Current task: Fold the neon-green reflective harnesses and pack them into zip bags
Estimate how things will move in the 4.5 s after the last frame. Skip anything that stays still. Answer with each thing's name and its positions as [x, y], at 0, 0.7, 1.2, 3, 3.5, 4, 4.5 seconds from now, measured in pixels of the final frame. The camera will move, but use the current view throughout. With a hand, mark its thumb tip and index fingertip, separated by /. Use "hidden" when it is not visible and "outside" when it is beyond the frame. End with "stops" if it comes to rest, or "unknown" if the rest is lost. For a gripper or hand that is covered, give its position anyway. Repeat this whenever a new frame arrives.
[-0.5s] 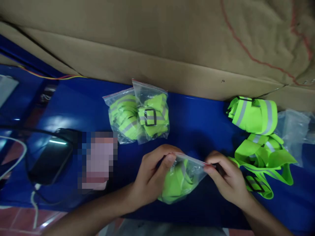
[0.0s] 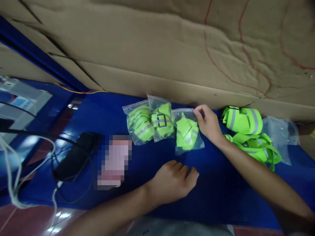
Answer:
zip bag with folded neon-green harness: [188, 132] [189, 117] stops
neon-green reflective harness with black buckle: [243, 121] [243, 121] hidden [215, 149] [211, 143] stops
left hand: [195, 174]/[194, 173] [195, 184]/[197, 184] [200, 174]/[204, 173] [194, 169]/[201, 152] [194, 167]/[198, 153] [187, 160]/[192, 152] [187, 159]/[192, 152]
right hand: [197, 113]/[198, 116] [245, 130]/[265, 116] unknown

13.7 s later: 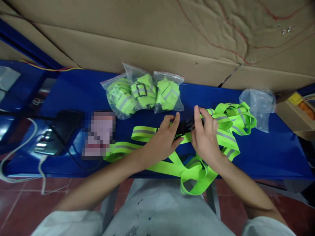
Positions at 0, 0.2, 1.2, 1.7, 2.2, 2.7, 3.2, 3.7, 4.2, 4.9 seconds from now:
neon-green reflective harness with black buckle: [185, 151] [185, 151] [183, 150] [184, 150] [186, 151] [188, 149] [186, 145] [184, 144] [177, 132] [172, 131]
left hand: [181, 137]/[181, 114] [179, 133]/[181, 111] [182, 130]/[182, 104] [188, 133]/[183, 97] [192, 147]/[176, 101] [196, 141]/[194, 137] [179, 125]/[182, 118] [170, 124]/[187, 123] [158, 105]/[180, 100] [147, 93]/[175, 93]
right hand: [197, 128]/[197, 105] [194, 129]/[196, 106] [187, 132]/[188, 109] [188, 142]/[199, 103] [191, 144]/[187, 124] [205, 132]/[197, 130] [204, 154]/[185, 123] [214, 142]/[187, 127] [189, 137]/[184, 121] [191, 128]/[185, 121]

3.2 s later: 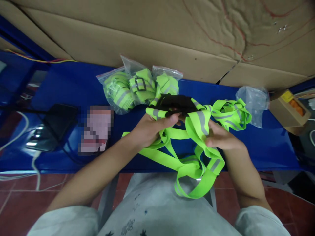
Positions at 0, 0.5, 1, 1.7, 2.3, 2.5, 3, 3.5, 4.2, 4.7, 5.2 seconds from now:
neon-green reflective harness with black buckle: [186, 138] [185, 137] [177, 126] [173, 125] [184, 140] [185, 140] [186, 141] [188, 139] [189, 138] [193, 137] [192, 138]
left hand: [181, 117]/[182, 112] [172, 116]/[187, 117] [160, 96]/[181, 94] [149, 85]/[175, 87] [193, 127]/[186, 122] [192, 126]/[188, 122] [186, 130]/[185, 132] unknown
right hand: [204, 146]/[185, 117] [213, 135]/[186, 122] [189, 131]/[184, 115] [191, 123]/[184, 116] [191, 126]/[187, 127] [200, 117]/[192, 121] [194, 123]/[191, 121] [202, 125]/[200, 127] [210, 111]/[201, 115] [212, 107]/[196, 107] [195, 127]/[191, 120]

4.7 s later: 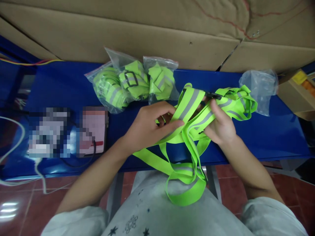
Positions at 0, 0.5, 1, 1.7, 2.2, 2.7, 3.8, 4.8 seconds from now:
neon-green reflective harness with black buckle: [191, 132] [191, 134] [194, 131] [195, 134] [191, 137] [184, 134] [182, 142] [178, 149]
left hand: [183, 122]/[176, 122] [188, 127]/[180, 126] [187, 124]/[177, 120] [190, 137]/[189, 95] [192, 125]/[192, 115] [178, 111]/[176, 121] [188, 130]/[184, 120] [192, 139]/[198, 133]
right hand: [211, 98]/[193, 99] [193, 121]/[189, 114] [204, 113]/[197, 108] [190, 126]/[191, 120] [189, 122]/[186, 116] [191, 120]/[189, 118] unknown

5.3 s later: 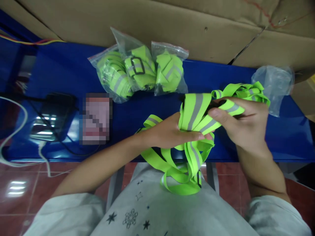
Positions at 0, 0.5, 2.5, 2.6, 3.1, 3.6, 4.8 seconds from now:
neon-green reflective harness with black buckle: [192, 134] [192, 133] [191, 145] [191, 144] [197, 131] [200, 128] [194, 134]
left hand: [210, 137]/[214, 131] [214, 139]/[212, 137] [188, 148]/[186, 147] [191, 148]/[192, 145] [207, 129]/[203, 120] [209, 140]/[206, 125] [202, 142]/[207, 149]
right hand: [205, 112]/[210, 112] [205, 109]/[201, 92] [188, 138]/[181, 117] [189, 137]/[182, 116] [200, 120]/[197, 104] [200, 126]/[203, 101] [196, 145]/[186, 115]

